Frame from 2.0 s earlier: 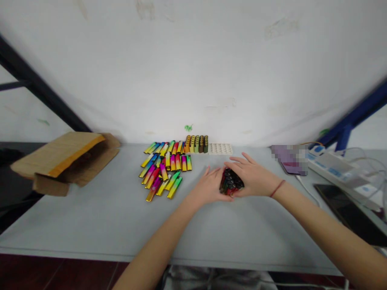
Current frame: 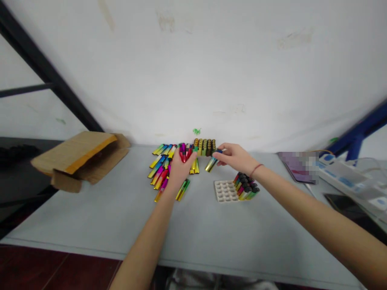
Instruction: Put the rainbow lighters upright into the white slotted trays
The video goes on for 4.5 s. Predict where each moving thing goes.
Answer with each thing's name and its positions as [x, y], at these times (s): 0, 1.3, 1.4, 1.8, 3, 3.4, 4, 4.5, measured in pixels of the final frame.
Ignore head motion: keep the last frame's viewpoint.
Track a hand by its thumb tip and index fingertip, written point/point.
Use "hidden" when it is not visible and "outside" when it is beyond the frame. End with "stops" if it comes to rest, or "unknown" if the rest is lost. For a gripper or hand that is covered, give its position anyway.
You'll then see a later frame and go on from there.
bunch of rainbow lighters: [242, 184] [242, 184] [242, 184] [240, 187] [236, 177] [229, 174] [201, 158] [163, 145]
left hand: [194, 153]/[188, 151] [220, 184]/[215, 163] [243, 208]/[237, 176] [247, 202]/[239, 182] [242, 188]/[236, 175] [238, 181]/[233, 173] [215, 163]/[207, 154] [172, 148]/[167, 145]
right hand: [211, 155]/[214, 156] [234, 190]/[224, 164] [245, 204]/[230, 171] [245, 194]/[235, 180] [242, 181]/[232, 173] [239, 174]/[227, 162] [221, 157]/[221, 146] [256, 175]/[256, 176]

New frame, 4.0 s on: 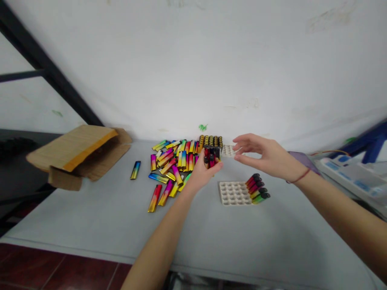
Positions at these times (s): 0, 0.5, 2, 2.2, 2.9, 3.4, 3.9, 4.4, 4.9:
bunch of rainbow lighters: [211, 157] [169, 142] hidden hidden hidden hidden hidden hidden hidden
bunch of rainbow lighters: [259, 193] [259, 193] [259, 193] [259, 193] [259, 193] [258, 189] [270, 190] [260, 198] [212, 170]
left hand: [225, 163]/[215, 152] [178, 145]/[172, 141] [142, 199]/[128, 191] [160, 183]/[147, 176] [232, 198]/[231, 172] [250, 202]/[248, 176] [256, 206]/[248, 175] [250, 191]/[253, 189] [171, 159]/[175, 158]
right hand: [235, 158]/[234, 144] [266, 176]/[265, 176] [261, 179]/[259, 180] [262, 178]/[260, 180] [249, 193]/[265, 199] [251, 185]/[257, 191] [263, 183]/[269, 193] [249, 188]/[255, 197] [202, 158]/[213, 171]

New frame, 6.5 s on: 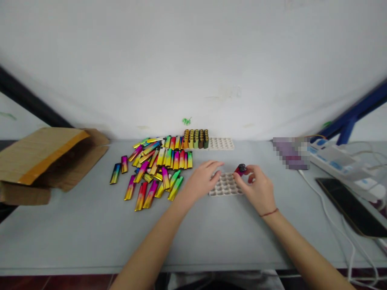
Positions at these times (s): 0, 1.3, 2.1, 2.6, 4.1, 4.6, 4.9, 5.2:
white slotted tray: [226, 184] [226, 184] [226, 184] [226, 184] [244, 177] [249, 143] stops
red and gold lighter: [241, 172] [167, 157] [127, 182] hidden [127, 179] stops
magenta and gold lighter: [240, 169] [217, 168] [190, 168] [188, 178] stops
left hand: [219, 172]/[225, 165] [174, 161]/[172, 153] [128, 173]/[129, 171] [150, 168]/[152, 164] [214, 186]/[218, 184] [233, 191]/[234, 190] [227, 186]/[230, 184] [222, 182]/[221, 170]
right hand: [237, 174]/[244, 171] [216, 167]/[218, 166] [185, 167]/[188, 168] [183, 174]/[187, 175] [241, 189]/[236, 176] [246, 150]/[241, 144] [242, 151]/[238, 143] [227, 172]/[224, 162]

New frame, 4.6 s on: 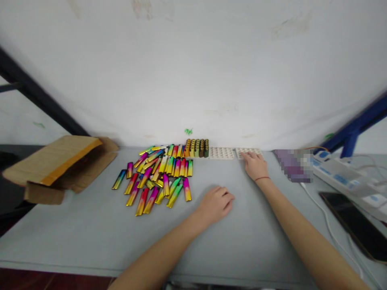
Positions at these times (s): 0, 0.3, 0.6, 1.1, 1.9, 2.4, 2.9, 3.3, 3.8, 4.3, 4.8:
white slotted tray: [249, 154] [245, 154] [248, 154] [248, 154] [248, 154] [248, 154] [254, 162] [245, 185] [225, 188] stops
magenta and gold lighter: [166, 184] [166, 184] [166, 184] [166, 184] [166, 184] [166, 184] [166, 184] [166, 184] [165, 183] [164, 181] [173, 167]
left hand: [231, 202]/[233, 201] [225, 196]/[228, 194] [220, 191]/[221, 179] [219, 190]/[216, 177] [219, 190]/[217, 178] [219, 191]/[217, 178] [220, 191]/[217, 178] [219, 191]/[218, 184] [178, 183]/[177, 181] [169, 182]/[162, 184] [173, 162]/[176, 172]
right hand: [246, 160]/[241, 154] [243, 161]/[239, 153] [226, 182]/[224, 171] [223, 185]/[222, 173] [223, 184]/[222, 173] [235, 173]/[233, 167] [250, 175]/[252, 171] [247, 197]/[244, 197] [223, 199]/[223, 179] [221, 197]/[221, 179] [223, 202]/[224, 176]

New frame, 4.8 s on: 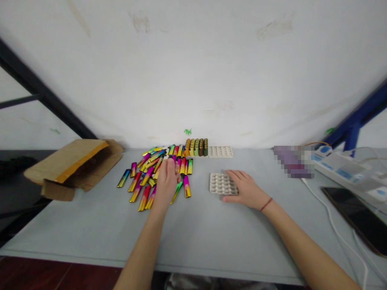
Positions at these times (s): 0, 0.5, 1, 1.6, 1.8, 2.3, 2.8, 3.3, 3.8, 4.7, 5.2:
magenta and gold lighter: [172, 164] [199, 163] [193, 168] [194, 169] [199, 168] [225, 169] [230, 170] stops
left hand: [172, 158]/[175, 168] [196, 151]/[201, 166] [190, 160]/[194, 173] [190, 159]/[196, 173] [198, 160]/[201, 166] [224, 168]/[225, 166] [229, 169]/[230, 166] [228, 171]/[230, 169] [232, 172]/[232, 170] [187, 177]/[179, 181] [192, 184]/[183, 186]
right hand: [223, 198]/[223, 173] [232, 196]/[229, 176] [231, 195]/[229, 175] [229, 197]/[229, 172] [233, 197]/[230, 176] [230, 198]/[229, 176] stops

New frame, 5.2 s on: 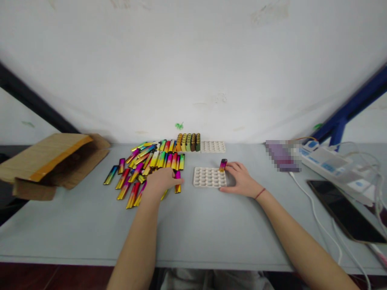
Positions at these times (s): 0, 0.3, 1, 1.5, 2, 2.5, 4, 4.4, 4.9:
magenta and gold lighter: [178, 181] [179, 181] [194, 160] [190, 166] stops
left hand: [183, 181]/[174, 183] [184, 181]/[175, 183] [200, 162]/[193, 160] [189, 156]/[193, 169] [189, 161]/[192, 171] [185, 157]/[189, 169] [189, 154]/[191, 171] [188, 158]/[191, 172] [188, 158]/[191, 171]

